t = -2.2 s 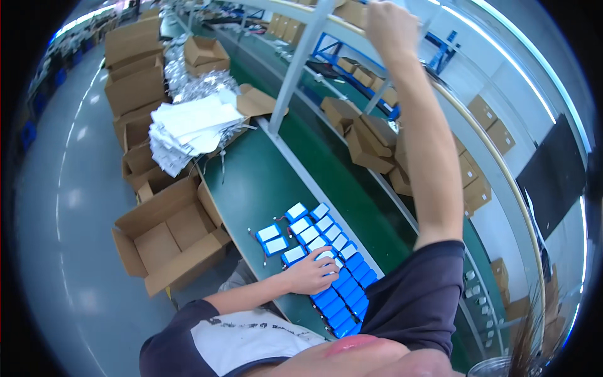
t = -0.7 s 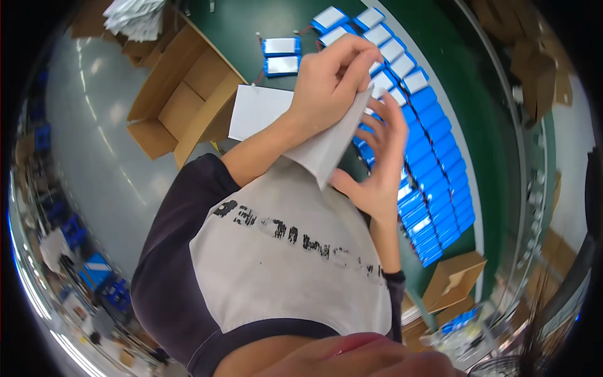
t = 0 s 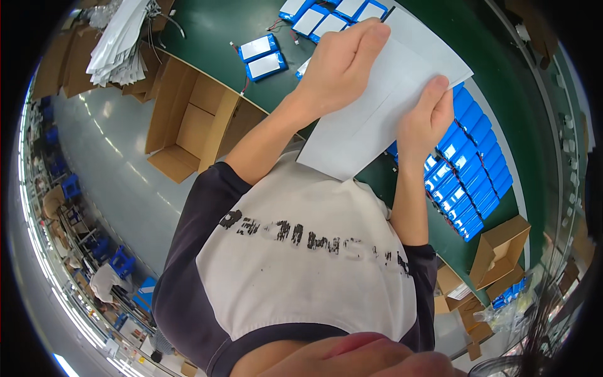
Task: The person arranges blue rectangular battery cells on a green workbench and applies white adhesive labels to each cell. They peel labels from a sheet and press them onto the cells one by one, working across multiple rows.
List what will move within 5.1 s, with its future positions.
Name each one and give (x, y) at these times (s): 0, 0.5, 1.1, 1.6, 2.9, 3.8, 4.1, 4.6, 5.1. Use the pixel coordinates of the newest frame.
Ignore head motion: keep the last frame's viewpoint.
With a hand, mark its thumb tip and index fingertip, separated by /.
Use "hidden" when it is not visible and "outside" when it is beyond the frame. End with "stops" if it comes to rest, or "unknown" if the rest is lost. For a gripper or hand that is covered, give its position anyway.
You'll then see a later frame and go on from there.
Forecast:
white label backing sheet: (382, 99) (375, 97) (379, 97) (376, 80) (318, 76) (321, 77) (329, 68) (339, 70) (342, 70)
left hand: (385, 41)/(378, 55) (371, 36)/(381, 57) (361, 75)/(371, 83) (348, 78)/(342, 75) (284, 39)/(334, 25) (395, 83)/(407, 67) (400, 76)/(415, 65) (404, 74)/(421, 66) (407, 87)/(429, 81)
right hand: (439, 78)/(415, 85) (426, 70)/(408, 90) (413, 79)/(403, 78) (407, 87)/(397, 85) (373, 114)/(378, 51) (433, 53)/(433, 52) (439, 50)/(441, 38) (445, 68)/(442, 50) (456, 62)/(456, 41)

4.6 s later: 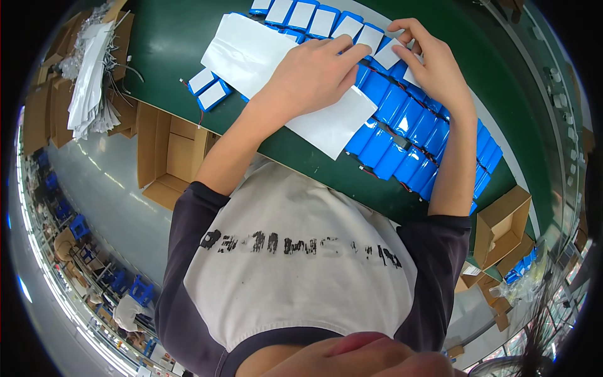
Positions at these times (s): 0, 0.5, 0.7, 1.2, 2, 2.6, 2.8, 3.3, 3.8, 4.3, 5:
white label backing sheet: (283, 80) (289, 78) (291, 79) (254, 119) (270, 109) (267, 113) (264, 114) (183, 86) (323, 72) (303, 94) (290, 80)
white adhesive label: hidden hidden (411, 60) (360, 89) (357, 77) stops
left hand: (352, 66)/(368, 52) (361, 78)/(383, 65) (364, 78)/(384, 65) (320, 110)/(344, 91) (337, 104)/(357, 87) (333, 112)/(366, 102) (330, 114)/(363, 103) outside (283, 55)/(315, 63) (269, 54)/(311, 53) (260, 54)/(281, 63)
right hand: (397, 47)/(390, 29) (408, 37)/(401, 14) (420, 48)/(409, 22) (361, 70)/(341, 58) (388, 84)/(377, 72) (376, 82)/(367, 76) (383, 86)/(373, 76) (252, 115)/(251, 78) (330, 85)/(338, 71) (308, 112)/(319, 62) (300, 156)/(305, 74)

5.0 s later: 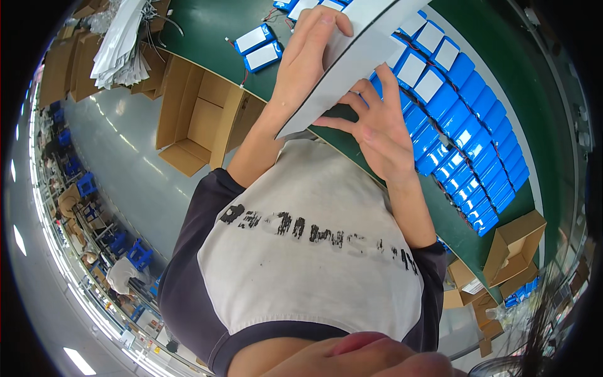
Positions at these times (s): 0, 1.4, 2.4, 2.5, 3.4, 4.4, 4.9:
white label backing sheet: (349, 57) (263, 15) stops
white adhesive label: hidden (385, 104) (398, 108) stops
white adhesive label: hidden (402, 122) (419, 131) (414, 131) hidden (410, 126) (410, 126)
white adhesive label: hidden hidden hidden hidden (450, 116) (442, 105) (442, 105)
white adhesive label: hidden hidden hidden hidden (461, 135) (473, 83) (466, 97)
left hand: (330, 22)/(348, 37) (362, 118)/(385, 96) (373, 132)/(397, 119) (374, 134)/(401, 126) (405, 134)/(428, 123) (458, 90)/(454, 74) (442, 87)/(441, 84)
right hand: (356, 132)/(369, 53) (400, 93)/(401, 92) (426, 123)/(425, 103) (420, 124)/(419, 106) (462, 112)/(449, 82) (491, 98)/(500, 82) (503, 77)/(495, 66)

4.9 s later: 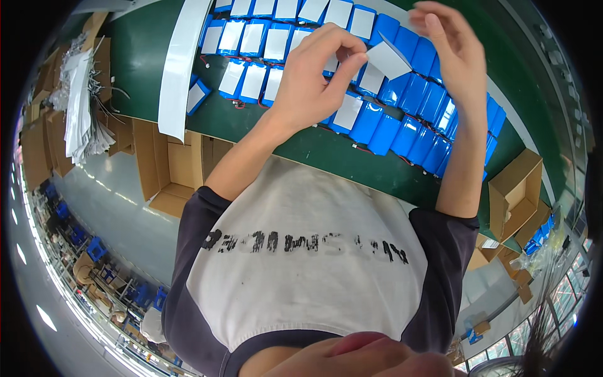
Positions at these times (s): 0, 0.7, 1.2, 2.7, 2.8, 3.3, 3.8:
white label backing sheet: (181, 64) (181, 64) (181, 64) (181, 64) (181, 64) (181, 64) (168, 74)
white adhesive label: (387, 59) (398, 45) (396, 34) (412, 48) stops
left hand: (362, 60)/(359, 57) (364, 34)/(368, 26) (358, 30)/(378, 18) (372, 56)/(397, 56) (371, 60)/(398, 60) (325, 52)/(346, 32) (153, 96)/(162, 75)
right hand: (431, 20)/(420, 13) (392, 50)/(394, 35) (394, 32)/(394, 37) (408, 49)/(414, 39) (406, 47)/(412, 36) (434, 33)/(439, 22) (371, 55)/(368, 17)

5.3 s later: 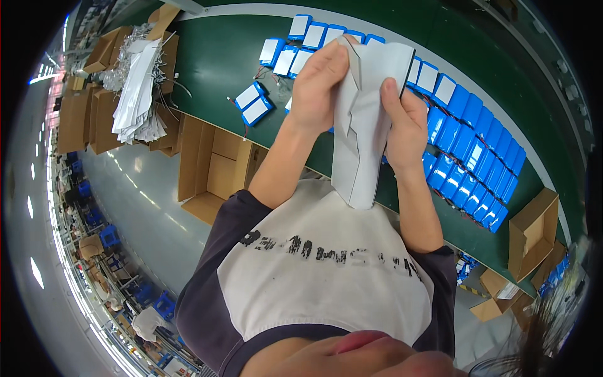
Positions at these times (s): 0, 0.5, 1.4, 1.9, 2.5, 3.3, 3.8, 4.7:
white label backing sheet: (366, 113) (377, 113) (393, 85) (393, 86) (352, 100) (285, 77) (269, 70) (335, 185)
white adhesive label: hidden hidden hidden hidden hidden hidden (304, 119) (410, 163)
left hand: (336, 45)/(363, 47) (354, 71)/(379, 87) (349, 97)/(359, 96) (352, 98)/(355, 93) (297, 61)/(351, 57) (236, 37)/(243, 12) (219, 41)/(228, 19) (369, 167)/(388, 159)
right hand: (391, 77)/(373, 97) (417, 74)/(400, 84) (418, 83)/(410, 95) (412, 87)/(406, 88) (371, 101)/(370, 86) (325, 165)/(321, 109) (335, 159)/(323, 106) (419, 158)/(413, 145)

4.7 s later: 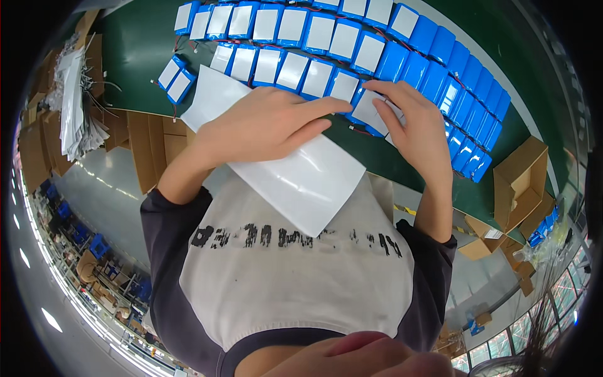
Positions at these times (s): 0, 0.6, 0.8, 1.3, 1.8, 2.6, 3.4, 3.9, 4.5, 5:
white label backing sheet: (278, 151) (257, 125) (268, 116) (286, 93) (298, 80) (329, 81) (337, 89) (318, 61) (325, 58) (327, 54)
white adhesive label: hidden hidden (407, 89) (398, 70) (397, 66) hidden (398, 62) stops
white adhesive label: hidden hidden hidden hidden (433, 41) (424, 18) (497, 30) (428, 39) (422, 32) (421, 33)
white adhesive label: hidden hidden hidden hidden hidden hidden (491, 51) (473, 45) (453, 39) (443, 32)
left hand: (317, 123)/(340, 110) (317, 121)/(351, 102) (333, 116)/(361, 105) (354, 88)/(383, 73) (376, 76)/(396, 64) (398, 45)/(389, 39) (396, 50)/(407, 24) (400, 52)/(418, 37) (401, 51)/(428, 47) (400, 55)/(428, 50)
right hand: (380, 104)/(371, 89) (387, 92)/(385, 73) (416, 74)/(413, 50) (401, 49)/(388, 28) (439, 29)/(415, 10) (432, 44)/(440, 10) (506, 45)/(500, 39) (436, 27)/(435, 26) (461, 32)/(459, 24) (445, 23)/(446, 11)

